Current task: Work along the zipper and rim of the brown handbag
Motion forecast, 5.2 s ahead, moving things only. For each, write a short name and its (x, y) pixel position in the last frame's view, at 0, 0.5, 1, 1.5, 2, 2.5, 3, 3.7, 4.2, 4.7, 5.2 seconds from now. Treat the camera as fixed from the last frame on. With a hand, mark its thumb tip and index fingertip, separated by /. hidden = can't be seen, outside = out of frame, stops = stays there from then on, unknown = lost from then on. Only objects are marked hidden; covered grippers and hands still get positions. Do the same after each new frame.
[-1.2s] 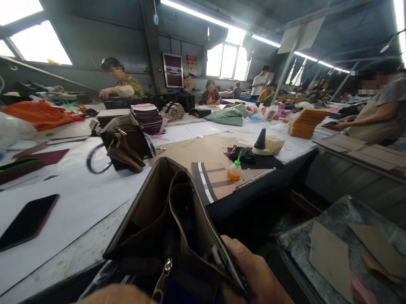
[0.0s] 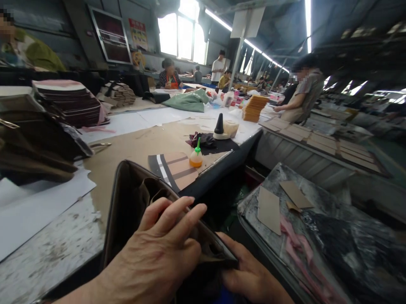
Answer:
brown handbag: (155, 241) (163, 212) (139, 207) (120, 248) (99, 274) (91, 277) (89, 285) (73, 303) outside outside outside
left hand: (193, 249)/(192, 253) (208, 212)/(205, 217) (172, 213)/(169, 217) unknown
right hand: (221, 278)/(203, 239) (212, 221)/(207, 218) (177, 223)/(175, 228) (172, 237)/(168, 243) (157, 233)/(148, 231) (148, 263)/(143, 262) (150, 240)/(144, 232) (143, 232)/(141, 237) (142, 229)/(139, 236) (138, 233)/(136, 238) (125, 238)/(138, 238)

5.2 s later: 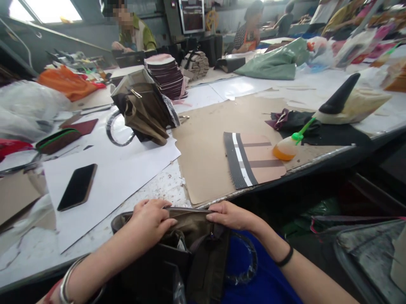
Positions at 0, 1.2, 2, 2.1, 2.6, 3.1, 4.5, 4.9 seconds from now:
brown handbag: (168, 262) (171, 257) (180, 225) (181, 224) (183, 217) (188, 221) (183, 233) (181, 242)
left hand: (173, 218)/(170, 227) (186, 197)/(177, 205) (210, 176)/(208, 181) (211, 178)/(208, 182) (218, 185)/(212, 192) (213, 202)/(202, 204) (206, 239)/(190, 246) (196, 205)/(188, 214)
right hand: (207, 218)/(217, 223) (229, 226)/(230, 235) (226, 224)/(219, 225) (226, 226)/(218, 224) (225, 222)/(221, 223) (224, 222)/(221, 223) (224, 227)/(220, 225) (228, 227)/(220, 227)

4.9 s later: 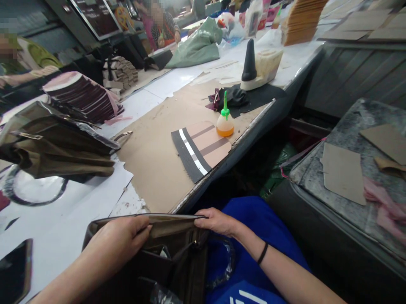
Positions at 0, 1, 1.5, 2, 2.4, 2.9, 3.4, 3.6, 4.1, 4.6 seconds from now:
brown handbag: (146, 270) (145, 275) (142, 279) (136, 289) (138, 291) (135, 292) (131, 248) (141, 236) stops
left hand: (150, 224)/(148, 236) (147, 223)/(144, 236) (146, 220)/(142, 228) (144, 224)/(138, 236) (144, 221)/(139, 232) (144, 223)/(138, 236) (152, 189)/(149, 196) (163, 183)/(163, 188) (166, 184)/(163, 187) (166, 185)/(165, 187)
right hand: (195, 224)/(193, 226) (192, 227)/(189, 227) (190, 227)/(190, 229) (189, 227)/(188, 229) (190, 227)/(190, 232) (190, 227)/(189, 231) (189, 221)/(185, 225) (191, 218)/(190, 225) (188, 218)/(193, 220) (187, 214)/(199, 219)

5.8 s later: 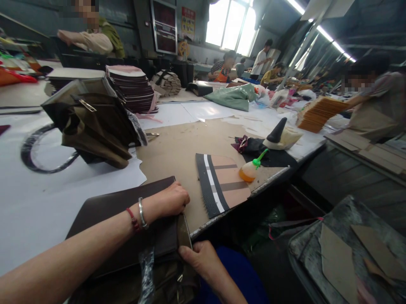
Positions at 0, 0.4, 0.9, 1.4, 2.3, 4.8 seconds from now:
brown handbag: (133, 249) (133, 244) (135, 252) (129, 283) outside hidden
left hand: (183, 207)/(179, 211) (183, 207)/(181, 211) (183, 210)/(179, 214) (172, 235)/(164, 237) (164, 222)/(162, 230) unknown
right hand: (178, 250)/(195, 264) (181, 249)/(179, 229) (196, 241)/(192, 225) (173, 243)/(172, 257) (174, 257)/(173, 271) unknown

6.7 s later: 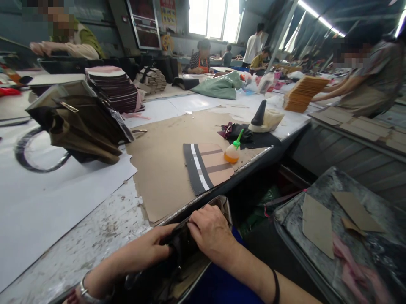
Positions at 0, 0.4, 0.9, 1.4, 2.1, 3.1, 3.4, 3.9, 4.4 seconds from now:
brown handbag: (174, 266) (172, 260) (171, 260) (164, 268) (161, 273) (174, 271) (172, 271) (176, 270) (174, 265)
left hand: (174, 253)/(193, 231) (183, 227)/(190, 219) (179, 224)/(187, 219) (179, 224)/(184, 221) (176, 225)/(182, 220) (177, 224)/(180, 220) (178, 224)/(181, 223) (180, 223)/(182, 218) (183, 224)/(183, 219)
right hand: (191, 223)/(195, 227) (187, 224)/(191, 227) (185, 220)/(190, 223) (183, 220)/(188, 221) (182, 219)/(190, 218) (197, 209)/(203, 212) (197, 209)/(203, 212) (197, 209)/(204, 211) (197, 206)/(203, 203)

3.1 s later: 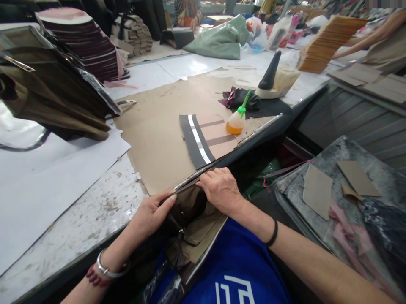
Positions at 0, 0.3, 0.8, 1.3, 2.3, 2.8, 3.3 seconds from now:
brown handbag: (178, 238) (176, 238) (180, 237) (178, 233) (179, 225) stops
left hand: (177, 197)/(181, 193) (178, 197)/(182, 196) (180, 196)/(183, 192) (183, 197)/(184, 192) (192, 194)/(192, 195) (198, 189)/(199, 190) (197, 191)/(198, 189)
right hand: (198, 182)/(204, 185) (198, 182)/(204, 184) (198, 182)/(205, 184) (198, 180)/(204, 176) (194, 180)/(197, 181) (201, 180)/(201, 180) (201, 179)/(207, 178)

